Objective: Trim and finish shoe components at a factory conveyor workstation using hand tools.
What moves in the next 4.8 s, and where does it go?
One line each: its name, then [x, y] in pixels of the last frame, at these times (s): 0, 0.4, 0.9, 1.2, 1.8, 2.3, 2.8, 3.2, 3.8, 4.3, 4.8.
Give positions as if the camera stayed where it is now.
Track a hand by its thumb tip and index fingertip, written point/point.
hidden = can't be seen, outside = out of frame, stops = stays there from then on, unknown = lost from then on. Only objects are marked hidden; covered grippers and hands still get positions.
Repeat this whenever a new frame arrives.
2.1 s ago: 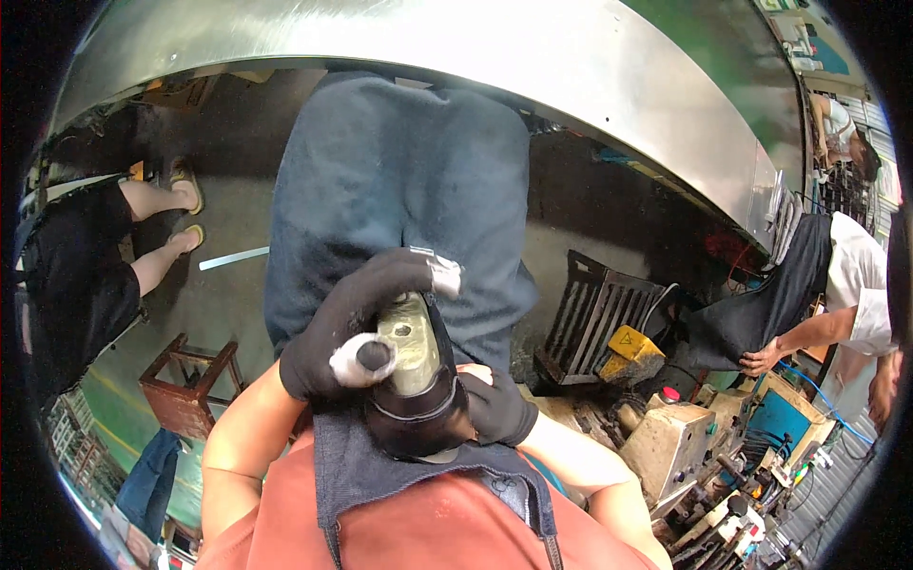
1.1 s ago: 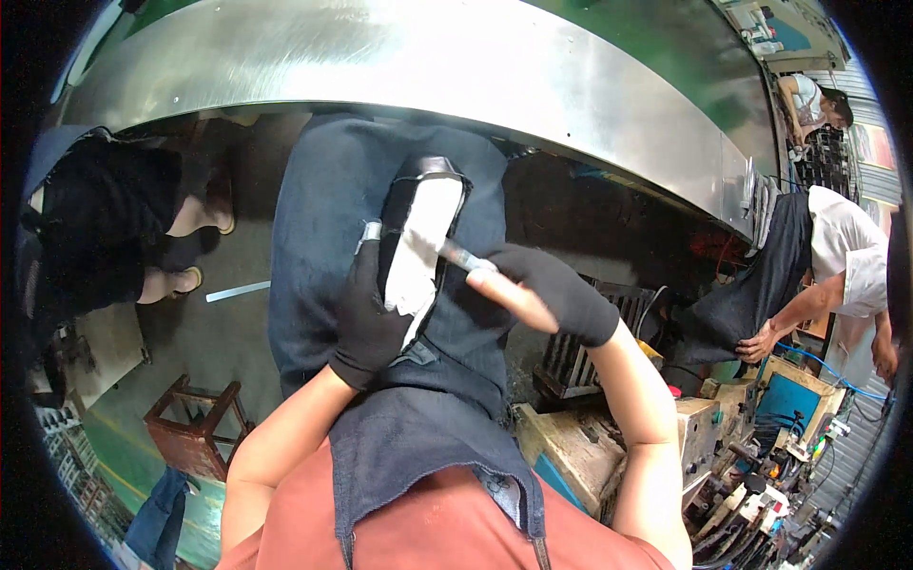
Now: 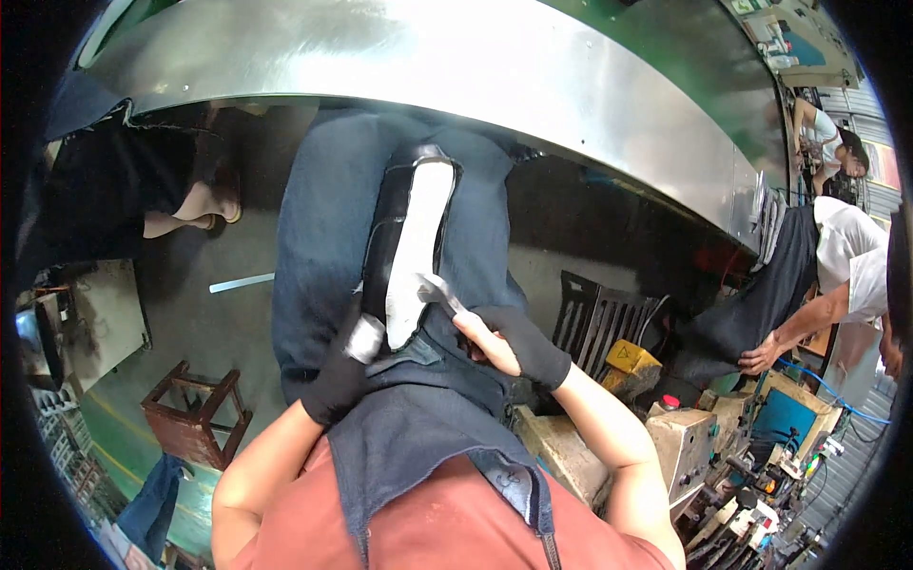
metal lasting pliers: [451, 304] [429, 316] [441, 287] [466, 318] [449, 291] [463, 278] [399, 323] [453, 274] [398, 402] [496, 312] [477, 258]
black leather shoe on last: [411, 245] [416, 233] [413, 243] [350, 243] [440, 224] [450, 195] [429, 207] [432, 215] [439, 219] [442, 222] [426, 220]
left hand: [387, 318]/[377, 284] [398, 304]/[386, 278] [378, 340]/[348, 255] [354, 259]/[332, 147] [413, 306]/[379, 248] [413, 240]/[384, 195] [389, 220]/[394, 184] [401, 192]/[440, 206] [442, 268]/[407, 187] [426, 216]/[406, 183] [441, 287]/[405, 183]
right hand: [455, 320]/[467, 341] [448, 348]/[458, 347] [449, 316]/[462, 321] [466, 352]/[482, 365] [461, 311]/[490, 305] [478, 286]/[496, 294] [431, 348]/[449, 326] [474, 280]/[457, 307] [449, 389]/[475, 354] [502, 335]/[503, 348] [481, 287]/[480, 302]

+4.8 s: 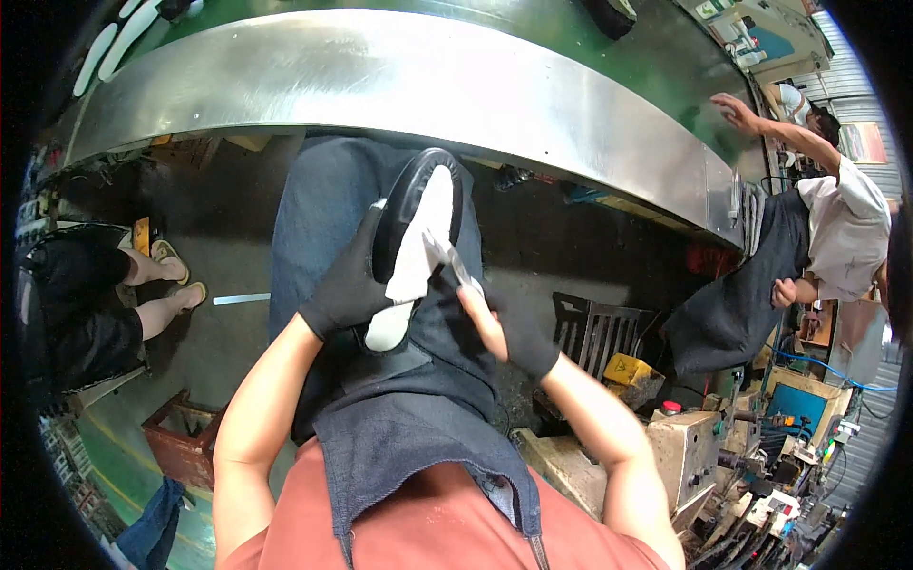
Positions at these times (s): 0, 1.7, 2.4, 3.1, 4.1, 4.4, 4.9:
metal lasting pliers: [459, 268] [450, 263] [455, 256] [440, 338] hidden hidden [432, 248]
black leather shoe on last: [415, 242] outside outside hidden hidden hidden hidden
black leather shoe on last: hidden outside outside [371, 296] [399, 394] [402, 382] [399, 269]
left hand: [426, 294]/[391, 202] outside [266, 33]/[280, 28] [305, 183]/[383, 204] [392, 380]/[417, 307] [380, 339]/[412, 294] [379, 259]/[365, 225]
right hand: [463, 293]/[465, 310] [449, 273]/[447, 289] [457, 270]/[453, 268] [451, 369]/[437, 381] [426, 460]/[428, 426] [419, 442]/[422, 411] [446, 236]/[427, 281]

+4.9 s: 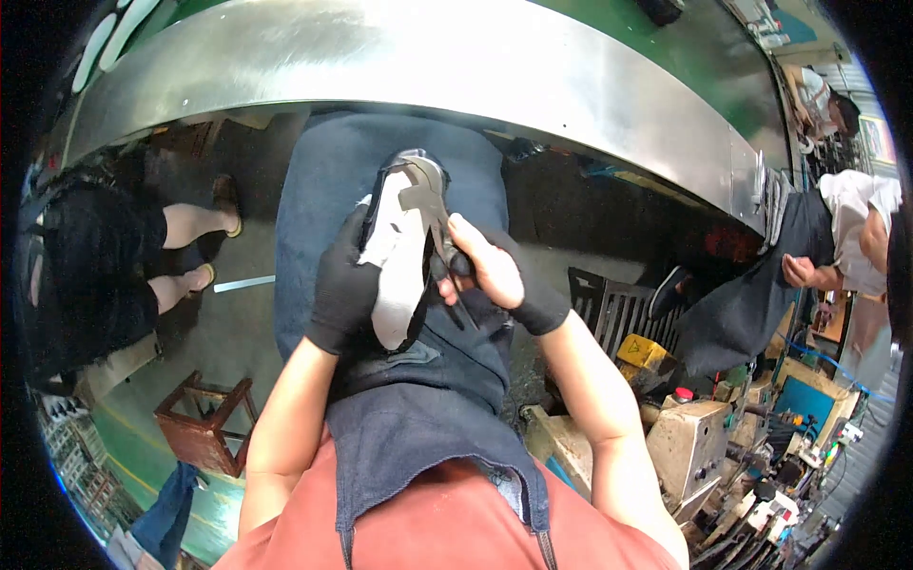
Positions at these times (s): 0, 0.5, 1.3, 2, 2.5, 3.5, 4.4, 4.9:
metal lasting pliers: [437, 228] [439, 226] [422, 263] [436, 274] [445, 323] [469, 286] [455, 260] [478, 265]
black leather shoe on last: [402, 249] [411, 239] [420, 231] [421, 238] [419, 229] [445, 199] [426, 213] [431, 220]
left hand: [381, 239]/[364, 203] [412, 267]/[362, 214] [411, 286]/[374, 232] [418, 319]/[373, 261] [402, 245]/[364, 167] [415, 238]/[390, 197] [393, 182]/[426, 203] [406, 199]/[418, 190]
right hand: [452, 215]/[432, 264] [451, 253]/[479, 252] [445, 286]/[456, 289] [445, 305]/[448, 308] [457, 357]/[472, 362] [476, 287]/[495, 305] [471, 256]/[449, 289] [493, 272]/[476, 298]

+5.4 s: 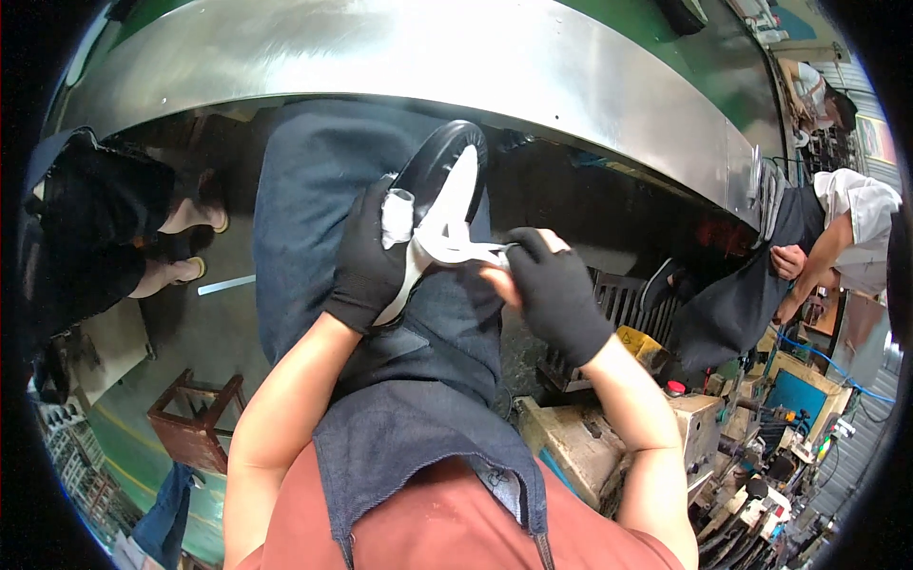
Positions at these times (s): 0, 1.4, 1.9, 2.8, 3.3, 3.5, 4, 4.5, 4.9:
metal lasting pliers: [468, 251] [459, 305] [443, 323] [437, 264] [436, 253] [436, 255] [440, 255] [488, 269] [455, 287]
black leather shoe on last: [431, 214] [415, 219] outside stops
black leather shoe on last: hidden hidden outside outside outside outside outside [253, 566] [389, 268]
left hand: [405, 215]/[388, 181] [421, 276]/[380, 170] [504, 154]/[519, 101] outside outside outside [238, 36]/[296, 21] [337, 278]/[328, 173] [436, 73]/[437, 117]
right hand: [492, 275]/[515, 262] [468, 335]/[470, 338] [454, 351]/[459, 355] [444, 278]/[443, 266] [441, 256]/[449, 301] [439, 260]/[442, 300] [446, 278]/[441, 273] [479, 308]/[458, 287] [460, 321]/[428, 329]

